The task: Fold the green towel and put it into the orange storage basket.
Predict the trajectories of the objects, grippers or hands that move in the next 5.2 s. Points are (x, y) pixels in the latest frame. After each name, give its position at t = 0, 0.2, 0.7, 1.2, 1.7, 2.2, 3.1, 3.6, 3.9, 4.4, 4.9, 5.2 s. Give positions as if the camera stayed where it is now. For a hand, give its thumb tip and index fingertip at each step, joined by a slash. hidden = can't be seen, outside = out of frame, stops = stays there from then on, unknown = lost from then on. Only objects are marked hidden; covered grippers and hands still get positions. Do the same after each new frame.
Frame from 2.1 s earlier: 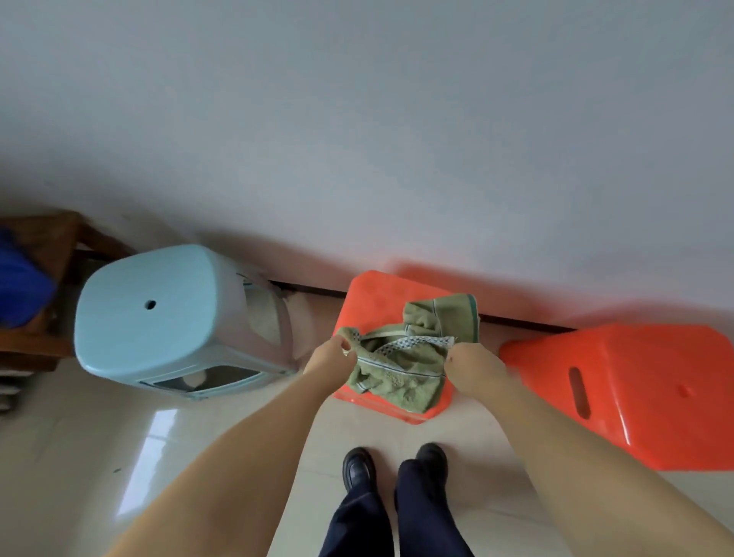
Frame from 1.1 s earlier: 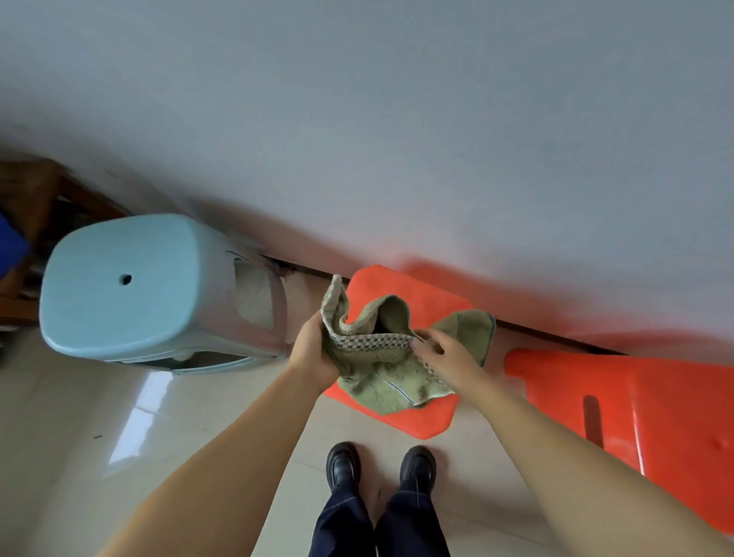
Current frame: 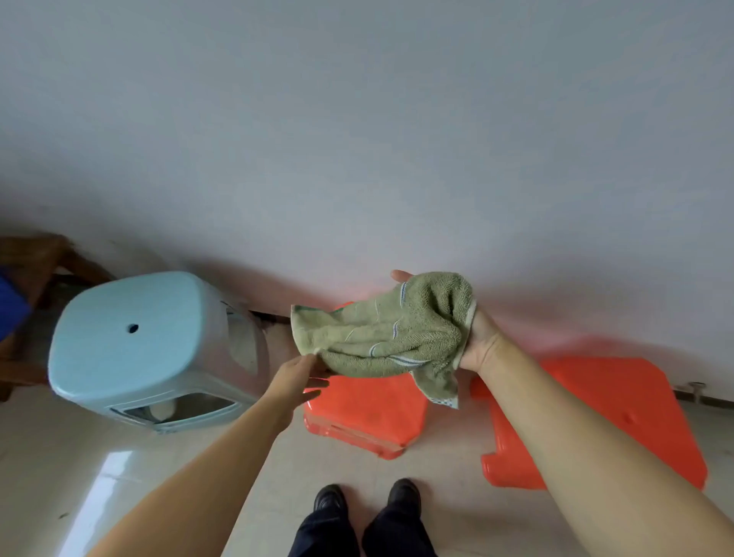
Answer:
green striped towel: (396, 331) (414, 340) (445, 298) (463, 292) (423, 296) (424, 300) (387, 340) (410, 338) (401, 333) (391, 332) (393, 297) (392, 281)
left hand: (318, 360)/(329, 368) (348, 335)/(368, 364) (416, 358)/(437, 376) (344, 272)/(356, 275) (304, 238)/(307, 225) (288, 242)/(283, 227) (320, 316)/(330, 320) (295, 285)/(304, 270) (291, 279)/(308, 272) (303, 279)/(292, 294) (277, 254)/(270, 268) (281, 212)/(274, 226)
right hand: (418, 286)/(386, 276) (416, 279)/(377, 266) (453, 227)/(415, 209) (511, 189)/(462, 182) (562, 244)/(546, 227) (567, 219)/(558, 194) (531, 262)/(520, 244) (533, 289)/(536, 273) (510, 294)/(522, 284) (515, 285)/(511, 263) (514, 270)/(511, 271) (517, 235)/(517, 242)

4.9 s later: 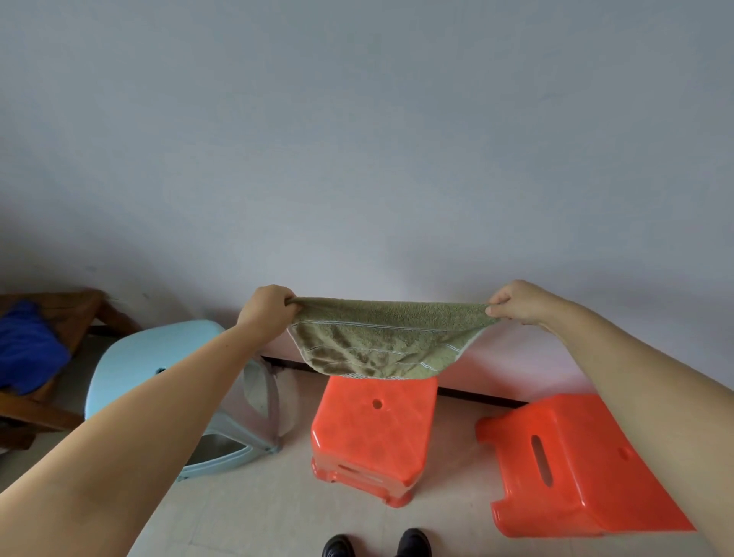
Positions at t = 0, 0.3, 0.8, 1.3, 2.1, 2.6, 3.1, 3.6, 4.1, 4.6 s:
green striped towel: (388, 336) (387, 323) (386, 293) (384, 409) (388, 420) (393, 410) (365, 396) (360, 406) (398, 385) (480, 409)
left hand: (294, 303)/(288, 314) (297, 270)/(292, 281) (294, 267)/(297, 273) (306, 446)/(312, 448) (332, 378)/(327, 383) (332, 399)/(332, 403) (320, 394)/(340, 399) (348, 401)/(336, 400) (384, 376)/(387, 366) (444, 396)/(458, 389)
right hand: (486, 312)/(485, 312) (487, 284)/(487, 289) (487, 283)/(483, 286) (484, 441)/(485, 444) (447, 396)/(445, 404) (447, 412)/(444, 415) (343, 389)/(350, 377) (394, 392)/(400, 383) (421, 371)/(397, 393) (503, 411)/(503, 400)

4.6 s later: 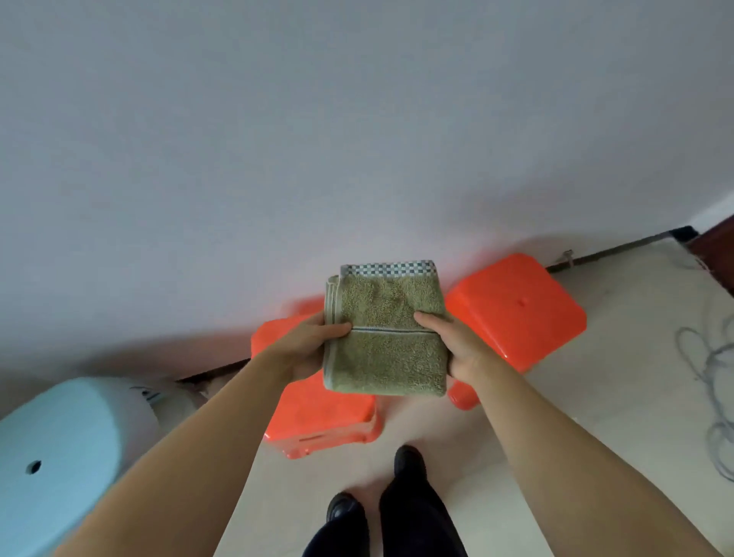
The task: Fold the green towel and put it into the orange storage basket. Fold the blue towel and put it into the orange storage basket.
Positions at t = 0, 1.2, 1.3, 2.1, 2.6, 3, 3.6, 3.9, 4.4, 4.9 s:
green striped towel: (387, 328) hidden hidden outside outside outside outside hidden hidden hidden
left hand: (351, 332)/(361, 319) outside outside outside outside outside unknown

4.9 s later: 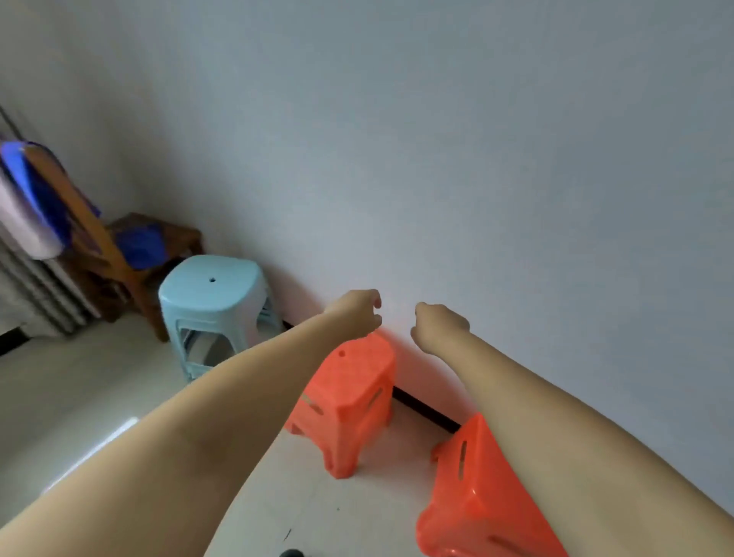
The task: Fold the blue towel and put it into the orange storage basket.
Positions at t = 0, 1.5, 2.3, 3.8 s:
blue towel: (40, 189) (40, 189) (40, 189) (26, 112)
left hand: (375, 314)/(378, 305) outside outside (1, 56)/(3, 64)
right hand: (427, 327)/(423, 321) (80, 198)/(87, 198) (47, 151)/(55, 158) (27, 62)/(17, 64)

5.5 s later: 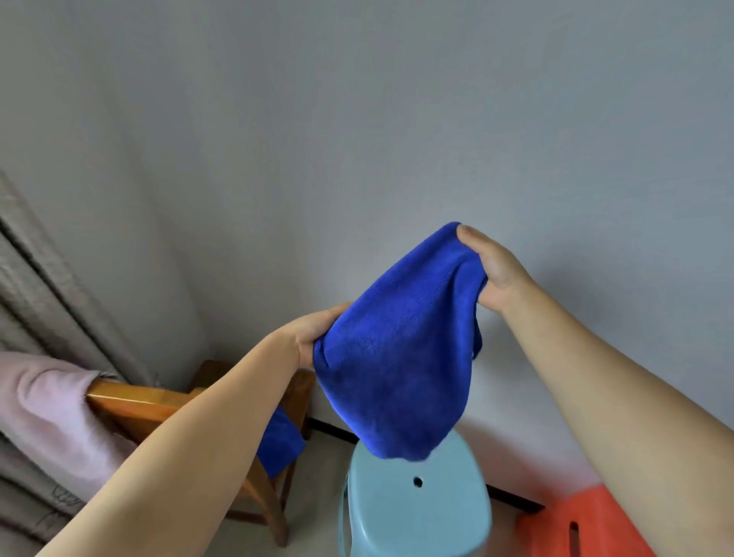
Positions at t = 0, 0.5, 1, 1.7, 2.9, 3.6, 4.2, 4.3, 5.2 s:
blue towel: (399, 350) (403, 309) (438, 331) (416, 332) (419, 341) (444, 355) (439, 380) (437, 405) (413, 509)
left hand: (368, 307)/(376, 321) (334, 295)/(391, 310) (427, 405)/(439, 420) (332, 294)/(343, 293) (319, 280)/(333, 278) (345, 290)/(349, 289) (348, 361)/(354, 360) (346, 390)/(352, 391) (348, 452)/(345, 451)
right hand: (454, 228)/(441, 237) (455, 185)/(436, 197) (470, 189)/(455, 199) (525, 240)/(521, 244) (544, 278)/(548, 284) (557, 296)/(556, 294) (540, 382)/(537, 377) (539, 415)/(534, 409) (485, 473)/(482, 471)

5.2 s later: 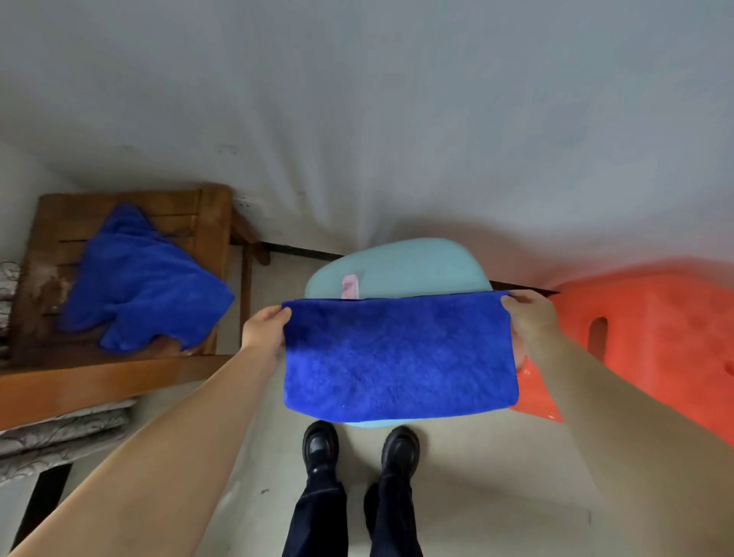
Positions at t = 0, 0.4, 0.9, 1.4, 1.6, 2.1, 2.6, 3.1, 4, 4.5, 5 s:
blue towel: (399, 356) (397, 358) (383, 341) (396, 339) (403, 345) (408, 336) outside hidden hidden hidden outside
left hand: (291, 308)/(288, 305) (304, 349)/(307, 357) (326, 295)/(319, 275) (453, 358)/(447, 321) (354, 326)/(348, 302) (383, 325)/(384, 327) outside unknown
right hand: (503, 299)/(497, 295) (495, 341)/(505, 350) (436, 347)/(437, 352) (449, 318)/(427, 344) (430, 331)/(430, 334) (456, 316)/(449, 309) outside unknown

